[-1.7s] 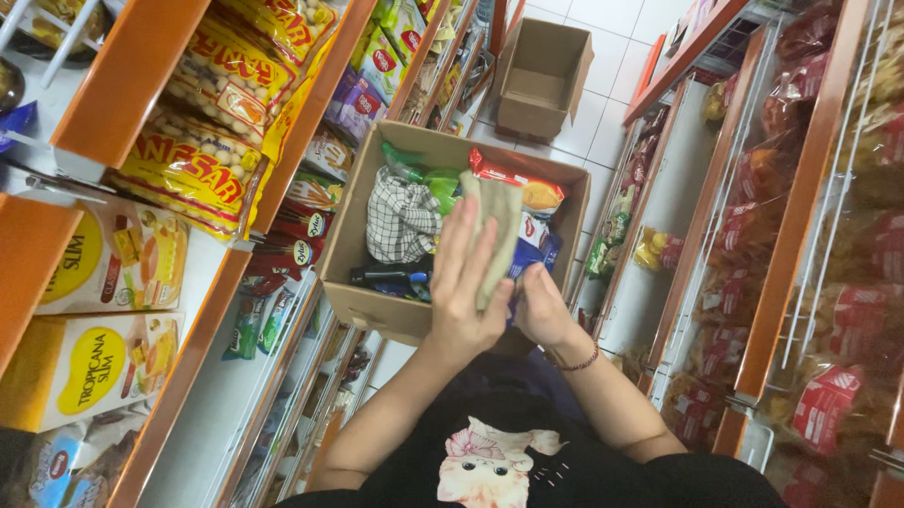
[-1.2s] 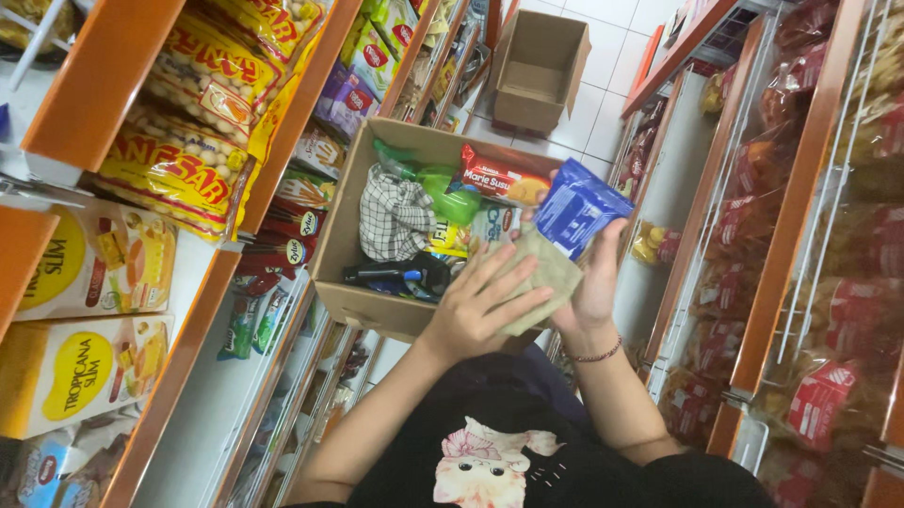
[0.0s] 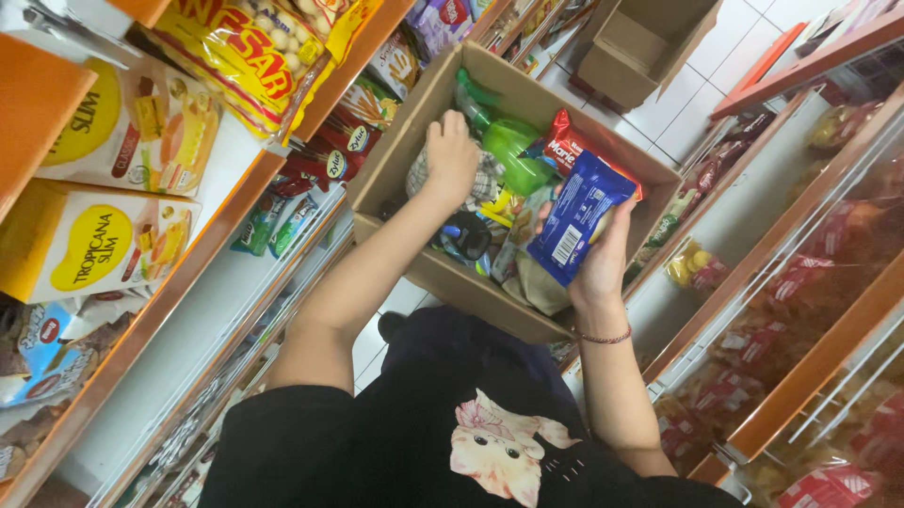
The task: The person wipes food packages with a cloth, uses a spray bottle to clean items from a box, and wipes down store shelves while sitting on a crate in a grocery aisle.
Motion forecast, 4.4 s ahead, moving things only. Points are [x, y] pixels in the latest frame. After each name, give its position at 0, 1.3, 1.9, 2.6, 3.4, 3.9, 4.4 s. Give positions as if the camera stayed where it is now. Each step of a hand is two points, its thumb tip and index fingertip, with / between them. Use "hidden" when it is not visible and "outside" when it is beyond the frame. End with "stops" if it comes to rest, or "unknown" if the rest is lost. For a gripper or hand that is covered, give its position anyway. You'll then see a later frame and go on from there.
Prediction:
blue Kraft cheddar packet: [579, 217] [559, 152] [602, 177] [531, 141] [608, 190] [588, 194] [592, 183]
white checkered cloth: [455, 175] [525, 256] [499, 253] [507, 211] [511, 124] [451, 123] [451, 123]
black barcode scanner: [460, 234] [460, 234] [460, 234] [460, 234] [460, 234] [477, 217] [505, 168]
left hand: [467, 154]/[459, 146] [513, 237]/[513, 219] [484, 260]/[481, 228] [502, 214]/[482, 168] [481, 147]/[487, 109] [457, 223]/[463, 201] [480, 179]/[472, 165]
right hand: [637, 199]/[564, 189] [601, 169]/[533, 155] [673, 161]/[585, 117] [515, 245]/[537, 158] [650, 183]/[586, 162] [616, 203]/[587, 157] [610, 176]/[587, 162]

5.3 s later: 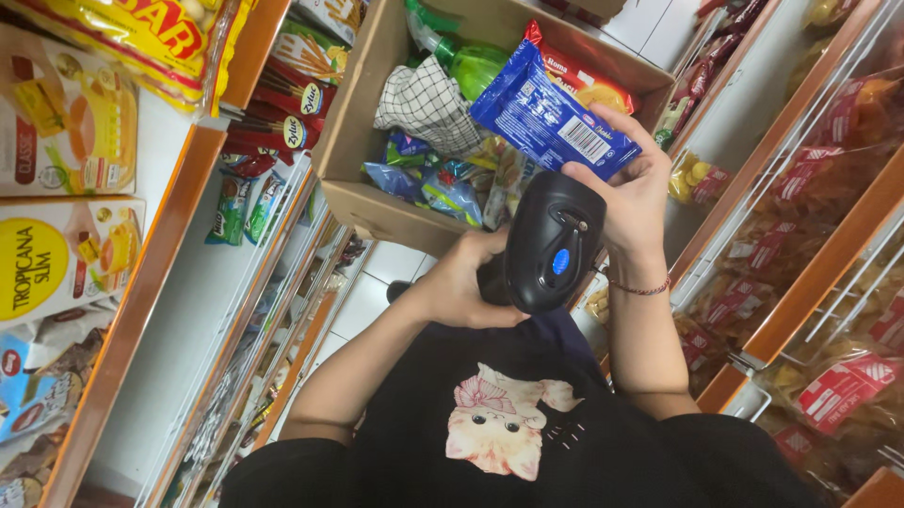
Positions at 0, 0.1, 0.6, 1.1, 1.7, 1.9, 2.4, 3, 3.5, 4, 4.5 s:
blue Kraft cheddar packet: [554, 120] [551, 120] [582, 112] [505, 134] [279, 197] [168, 251] outside outside outside outside outside
black barcode scanner: [548, 243] [547, 243] [459, 150] [425, 154] stops
left hand: [525, 314]/[540, 267] [529, 316]/[542, 265] [434, 153]/[442, 143] [480, 146]/[485, 127] [299, 307]/[155, 234] [251, 387]/[118, 372] outside outside outside outside outside
right hand: [563, 167]/[591, 110] [563, 166]/[590, 110] [583, 151]/[612, 108] [509, 175]/[504, 165] [352, 243]/[348, 160] [264, 300]/[244, 213] outside outside outside outside outside

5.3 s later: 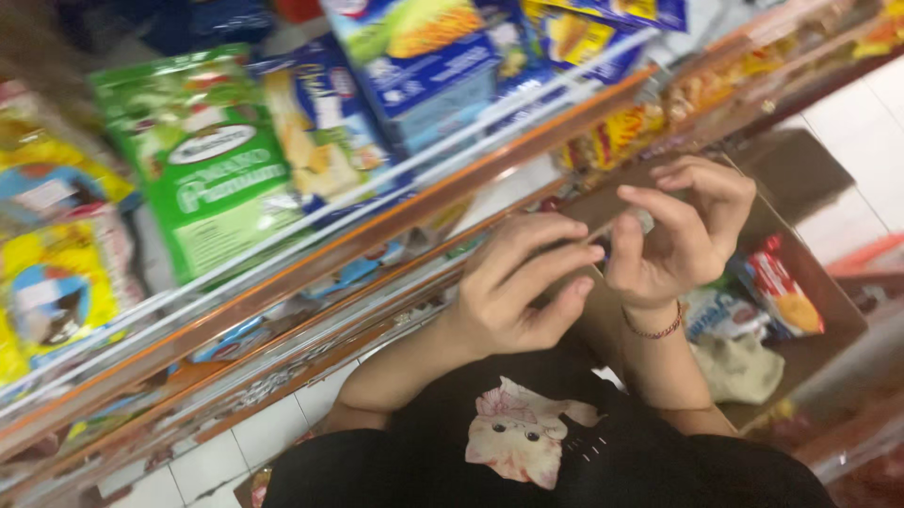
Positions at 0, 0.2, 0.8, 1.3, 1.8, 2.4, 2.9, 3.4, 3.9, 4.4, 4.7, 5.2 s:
blue Kraft cheddar packet: hidden hidden hidden hidden hidden hidden [858, 278] [858, 278] [815, 299] [883, 213] [880, 175] [715, 140]
pale green cloth: [737, 370] [737, 370] [737, 370] [737, 370] [737, 370] [750, 314] [783, 222] [713, 220] [661, 218] stops
white checkered cloth: [653, 257] [653, 257] [652, 220] [656, 211] [694, 162] [651, 193] [644, 179] stops
left hand: [586, 272]/[589, 249] [678, 247]/[686, 228] [680, 212]/[687, 208] [671, 224]/[664, 215] [694, 183]/[708, 166] [668, 198]/[681, 181] [820, 238]/[836, 178] [734, 201]/[770, 162] [762, 302]/[735, 292] [788, 218]/[780, 214] [774, 233]/[769, 175] [636, 233]/[612, 178]
right hand: [624, 211]/[628, 190] [759, 206]/[764, 196] [843, 229]/[846, 219] [693, 202]/[686, 190] [642, 227]/[641, 216] [728, 307]/[719, 271] [806, 210]/[800, 194] [782, 297]/[793, 276] [780, 286]/[791, 273] [808, 257]/[808, 227] [788, 223]/[794, 189] [661, 217]/[701, 157]

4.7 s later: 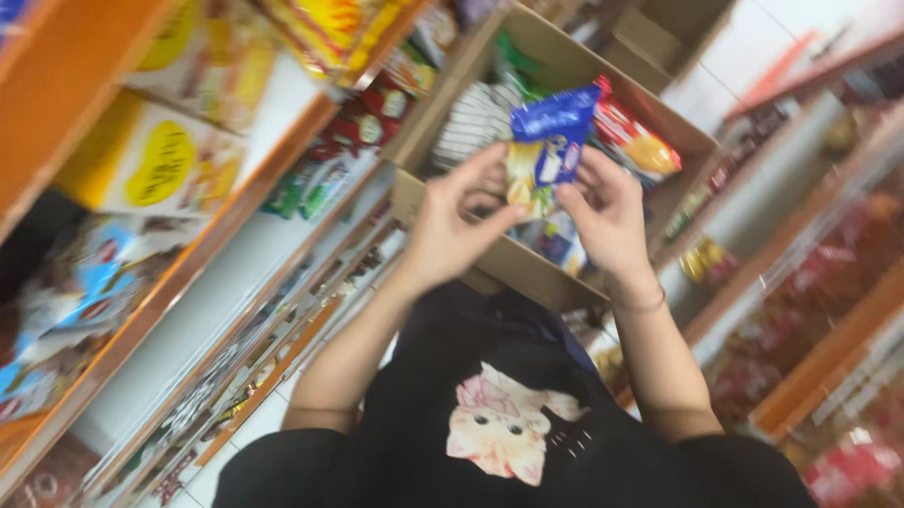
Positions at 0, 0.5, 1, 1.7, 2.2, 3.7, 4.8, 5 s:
blue Kraft cheddar packet: [547, 152] [157, 212] outside outside outside outside hidden hidden
left hand: [525, 209]/[508, 142] [308, 268]/[242, 214] [80, 327]/outside outside outside outside [569, 254]/[579, 226] [579, 256]/[603, 233]
right hand: [555, 187]/[558, 145] [345, 238]/[366, 157] [217, 240]/[216, 164] outside outside outside [634, 210]/[637, 195] [652, 224]/[655, 210]

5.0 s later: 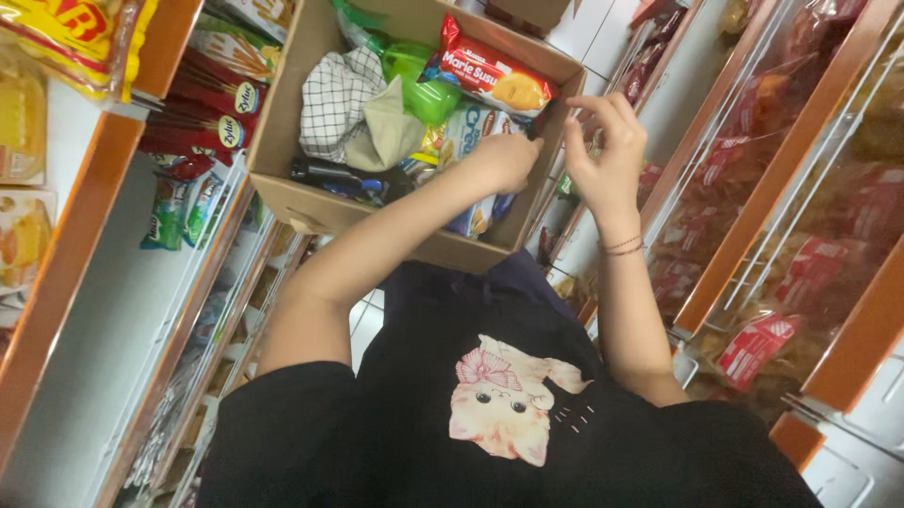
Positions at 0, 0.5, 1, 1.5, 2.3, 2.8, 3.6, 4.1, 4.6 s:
blue Kraft cheddar packet: [503, 206] [487, 158] [460, 159] [452, 150] [473, 153] [478, 217] [474, 132] [512, 58] [578, 69]
pale green cloth: [386, 128] [386, 128] [368, 139] [369, 161] [430, 90] [482, 87] [471, 18] [538, 90] [541, 131]
left hand: [520, 173]/[536, 143] [488, 166]/[495, 140] [384, 131]/[385, 106] [362, 149]/[359, 127] [455, 152]/[431, 88] [487, 156]/[482, 83] [425, 111]/[435, 37] [522, 182]/[528, 105] [521, 184]/[548, 147]
right hand: [574, 119]/[573, 103] [530, 123]/[525, 106] [463, 161]/[430, 155] [485, 126]/[439, 130] [490, 131]/[445, 109] [496, 133]/[453, 108] [492, 141]/[485, 84] [526, 124]/[487, 92] [625, 85]/[564, 37]

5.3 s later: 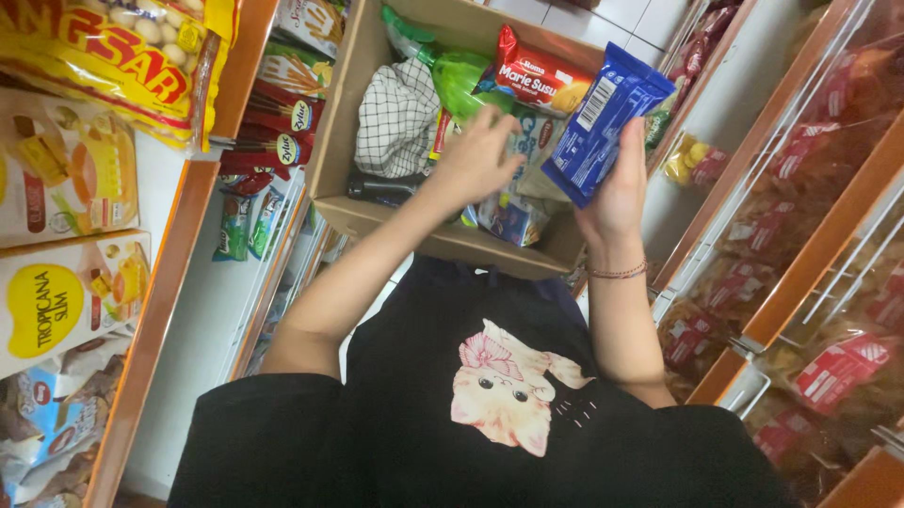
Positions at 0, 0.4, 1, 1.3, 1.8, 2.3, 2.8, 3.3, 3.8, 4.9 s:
blue Kraft cheddar packet: [606, 124] [540, 130] [504, 209] [506, 153] [524, 211] [517, 148] [562, 75] [565, 91] [576, 109] [562, 89]
white checkered cloth: [395, 119] [388, 117] [348, 82] [378, 82] [459, 97] [422, 122] [487, 105] [494, 129] [410, 106] [368, 101]
black barcode scanner: [387, 189] [387, 189] [387, 189] [387, 189] [387, 189] [387, 189] [387, 189] [387, 189] [387, 189] [387, 86]
left hand: [511, 166]/[505, 140] [404, 125]/[406, 104] [508, 173]/[493, 117] [471, 163]/[461, 116] [512, 189]/[520, 143] [440, 142]/[430, 95] [525, 185]/[525, 145] [519, 198]/[521, 177] [450, 158]/[440, 122] [413, 121]/[434, 104]
right hand: [639, 120]/[606, 99] [564, 121]/[540, 104] [508, 146]/[481, 120] [532, 136]/[490, 114] [540, 156]/[506, 134] [529, 156]/[514, 125] [562, 116]/[516, 80] [588, 111]/[527, 93] [621, 94]/[561, 80] [593, 98]/[593, 68]

